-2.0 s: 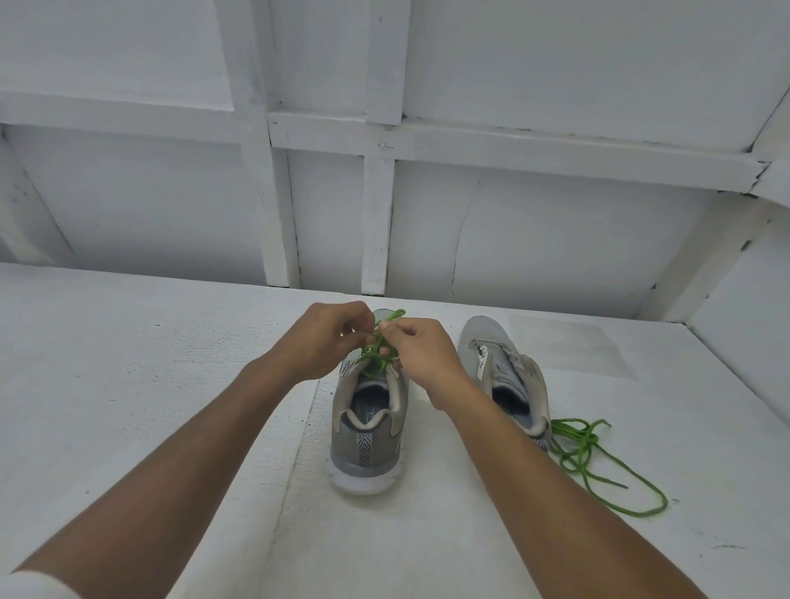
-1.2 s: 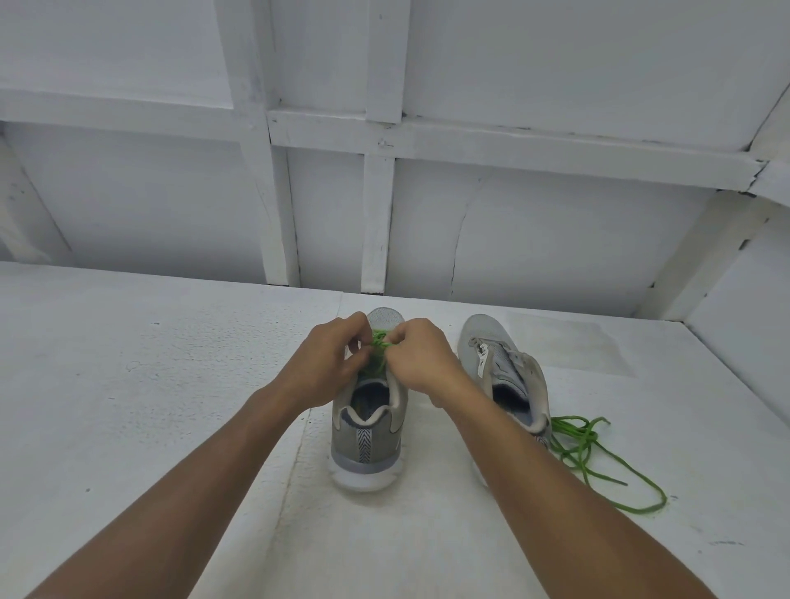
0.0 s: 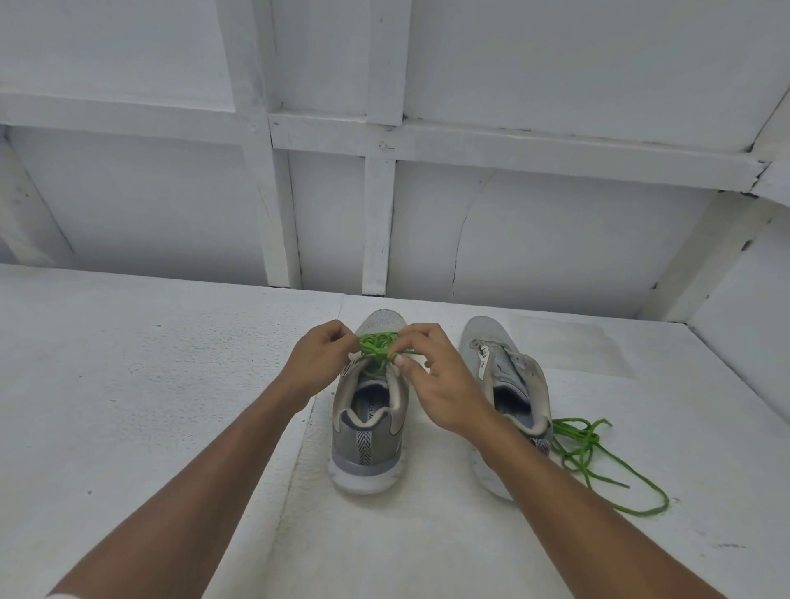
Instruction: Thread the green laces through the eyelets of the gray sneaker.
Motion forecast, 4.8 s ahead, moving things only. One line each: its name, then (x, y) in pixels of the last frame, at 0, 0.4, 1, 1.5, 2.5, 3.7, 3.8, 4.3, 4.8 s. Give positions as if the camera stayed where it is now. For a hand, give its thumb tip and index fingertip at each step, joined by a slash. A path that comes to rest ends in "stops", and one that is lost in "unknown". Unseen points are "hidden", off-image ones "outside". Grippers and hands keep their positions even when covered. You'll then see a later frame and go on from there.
gray sneaker: (509, 388) (509, 388) (509, 388) (509, 388) (509, 388) (511, 407) stops
green shoelace: (586, 455) (586, 455) (586, 455) (586, 455) (586, 455) (586, 455) (586, 455) (586, 450) (597, 438)
left hand: (357, 339)/(355, 350) (362, 345)/(360, 343) (357, 344)/(359, 347) (352, 345)/(351, 346) (347, 350)/(352, 351) (485, 370)/(495, 378) (485, 371)/(493, 374) (483, 376)/(488, 374) (493, 338)/(491, 328)
right hand: (398, 358)/(387, 357) (386, 370)/(393, 365) (405, 383)/(409, 370) (419, 390)/(421, 400) (431, 389)/(432, 389) (524, 377)/(514, 371) (522, 377)/(514, 373) (583, 416)/(602, 420) (541, 328)/(526, 335)

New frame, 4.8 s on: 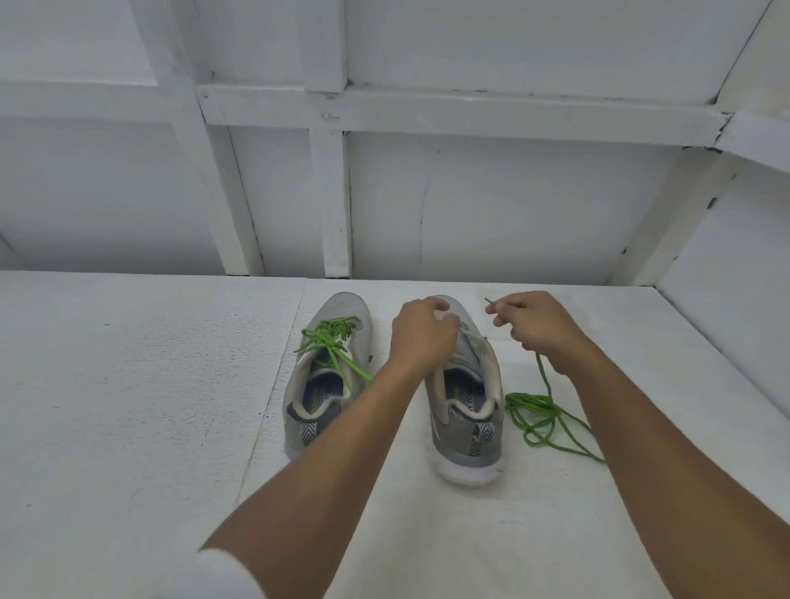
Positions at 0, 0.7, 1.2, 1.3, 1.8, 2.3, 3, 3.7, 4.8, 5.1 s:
green shoelace: (543, 414) (531, 410) (530, 405) (530, 406) (528, 401) (525, 407) (517, 414) (532, 409) (479, 331) (514, 379)
left hand: (450, 316)/(450, 305) (451, 328)/(447, 322) (449, 326)/(438, 321) (447, 321)/(437, 327) (453, 298)/(437, 307) (435, 322)/(427, 325) (423, 329)/(427, 331) (397, 289)/(401, 290) (319, 173)/(305, 172) (418, 308)/(415, 314)
right hand: (499, 302)/(484, 310) (469, 324)/(463, 329) (481, 326)/(463, 327) (487, 324)/(463, 325) (458, 307)/(450, 308) (450, 321)/(446, 328) (440, 323)/(440, 331) (490, 338)/(490, 346) stops

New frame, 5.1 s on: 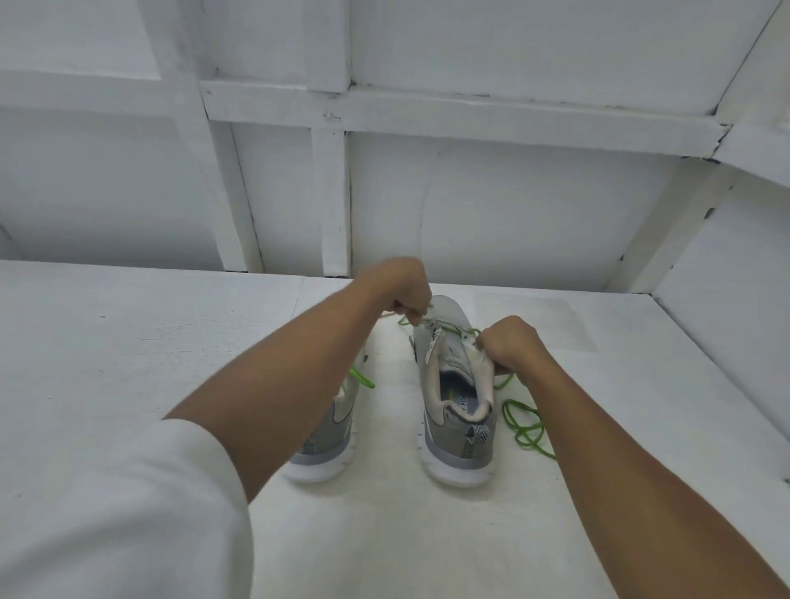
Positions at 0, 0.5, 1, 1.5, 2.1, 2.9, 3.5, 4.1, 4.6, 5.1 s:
green shoelace: (506, 383) (505, 383) (469, 327) (464, 329) (470, 322) (468, 326) (465, 328) (471, 324) stops
left hand: (415, 309)/(411, 316) (409, 319)/(408, 313) (391, 258)/(387, 267) (415, 249)/(421, 268) (443, 316)/(446, 319) (412, 319)/(410, 319) (431, 297)/(430, 298) (446, 322)/(438, 318) (453, 328)/(443, 314) (445, 325)/(435, 314)
right hand: (482, 342)/(488, 350) (482, 340)/(490, 347) (482, 337)/(488, 346) (479, 340)/(481, 346) (461, 331)/(472, 339) (475, 345)/(480, 346) (476, 344)/(478, 346) (471, 345)/(474, 350) (473, 336)/(472, 345) (490, 316)/(481, 321)

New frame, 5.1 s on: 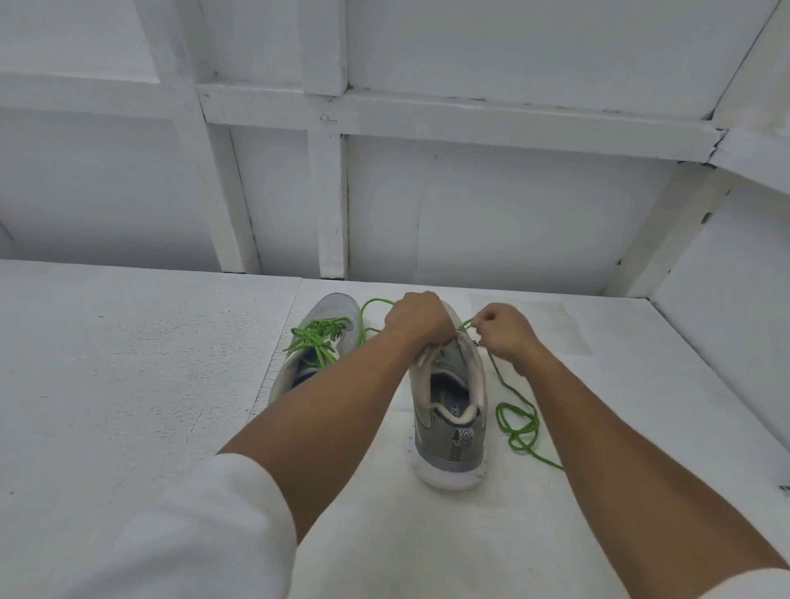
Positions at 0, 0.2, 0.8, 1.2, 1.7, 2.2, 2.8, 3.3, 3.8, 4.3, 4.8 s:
green shoelace: (469, 326) (471, 321) (482, 331) (485, 344) (486, 334) (490, 346) (504, 375) (501, 376) (508, 364) (523, 361) (513, 370)
left hand: (439, 327)/(429, 317) (435, 329)/(425, 330) (415, 328)/(407, 332) (415, 326)/(410, 332) (412, 326)/(409, 333) (462, 311)/(465, 299) (489, 261)/(492, 269) (461, 308)/(472, 309) (478, 277)/(482, 282) (486, 315)/(501, 318) (442, 240)/(450, 255)
right hand: (484, 319)/(475, 324) (558, 222)/(558, 215) (496, 284)/(491, 293) (467, 328)/(464, 318) (515, 290)/(518, 294) (496, 329)/(501, 334) (501, 325)/(509, 315) (481, 348)/(476, 340) (492, 328)/(505, 342) (548, 280)/(526, 277) (547, 226)/(558, 245)

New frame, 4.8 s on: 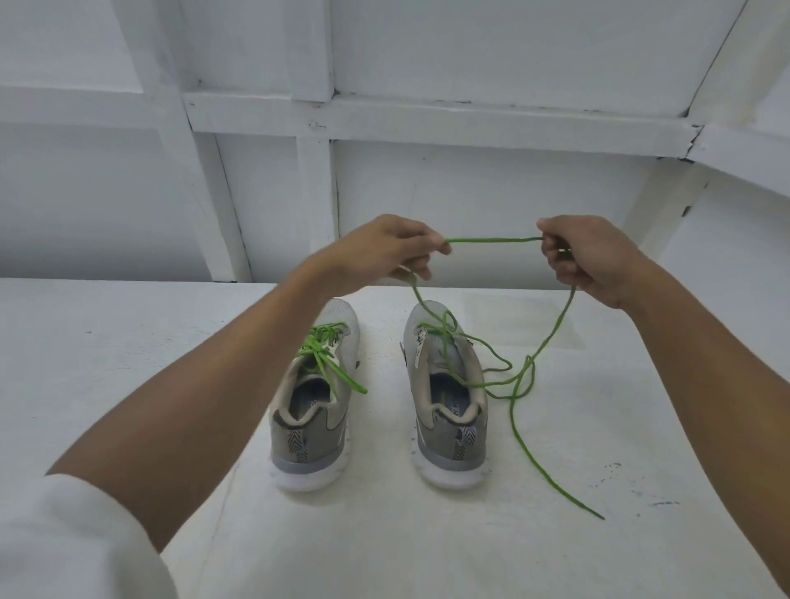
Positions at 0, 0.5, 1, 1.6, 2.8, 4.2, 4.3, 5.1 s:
green shoelace: (512, 367) (508, 362) (514, 365) (512, 390) (502, 404) (438, 329) stops
left hand: (438, 242)/(445, 256) (365, 270)/(378, 280) (375, 263)/(392, 263) (438, 277)/(429, 276) (406, 337)/(413, 338) (318, 200)/(310, 195) (340, 218)/(333, 201) (359, 259)/(365, 257)
right hand: (539, 224)/(550, 243) (577, 182)/(578, 206) (543, 264)/(533, 260) (447, 289)/(445, 294) (435, 334)/(428, 337) (463, 341)/(478, 363) stops

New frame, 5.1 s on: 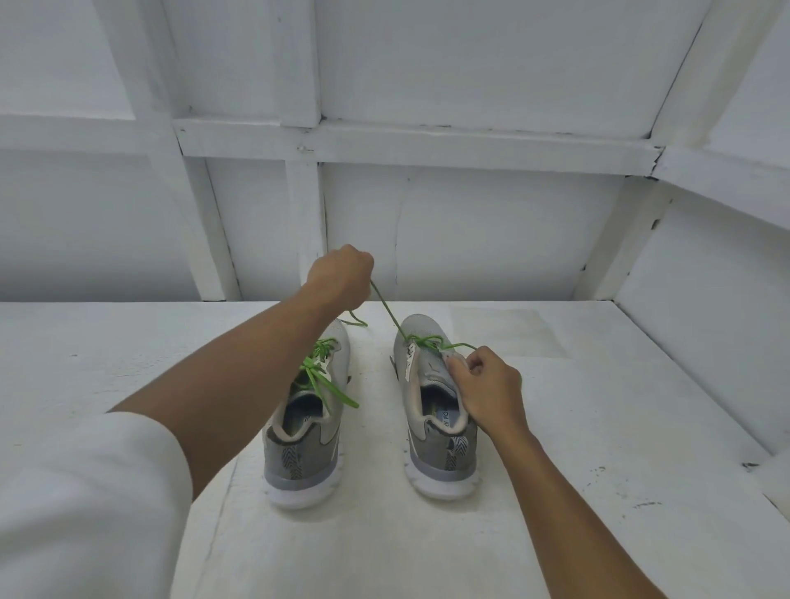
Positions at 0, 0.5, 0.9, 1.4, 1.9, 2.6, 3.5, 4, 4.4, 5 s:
green shoelace: (426, 342) (423, 342) (419, 342) (414, 341) (425, 345) (439, 348) (445, 353) (500, 408) (457, 344) (464, 350)
left hand: (348, 276)/(354, 274) (345, 256)/(345, 257) (404, 273)/(399, 283) (382, 276)/(383, 296) (422, 331)/(428, 332) (429, 350)/(428, 348) (436, 355)/(437, 350) (441, 344)/(442, 341) (421, 348)/(425, 349) (390, 355)/(397, 375)
right hand: (454, 353)/(466, 374) (455, 352)/(467, 374) (454, 351)/(465, 373) (447, 353)/(457, 362) (454, 353)/(459, 359) (458, 363)/(457, 364) (457, 363)/(456, 364) (454, 345)/(452, 362) (510, 291)/(507, 283) (469, 322)/(468, 327)

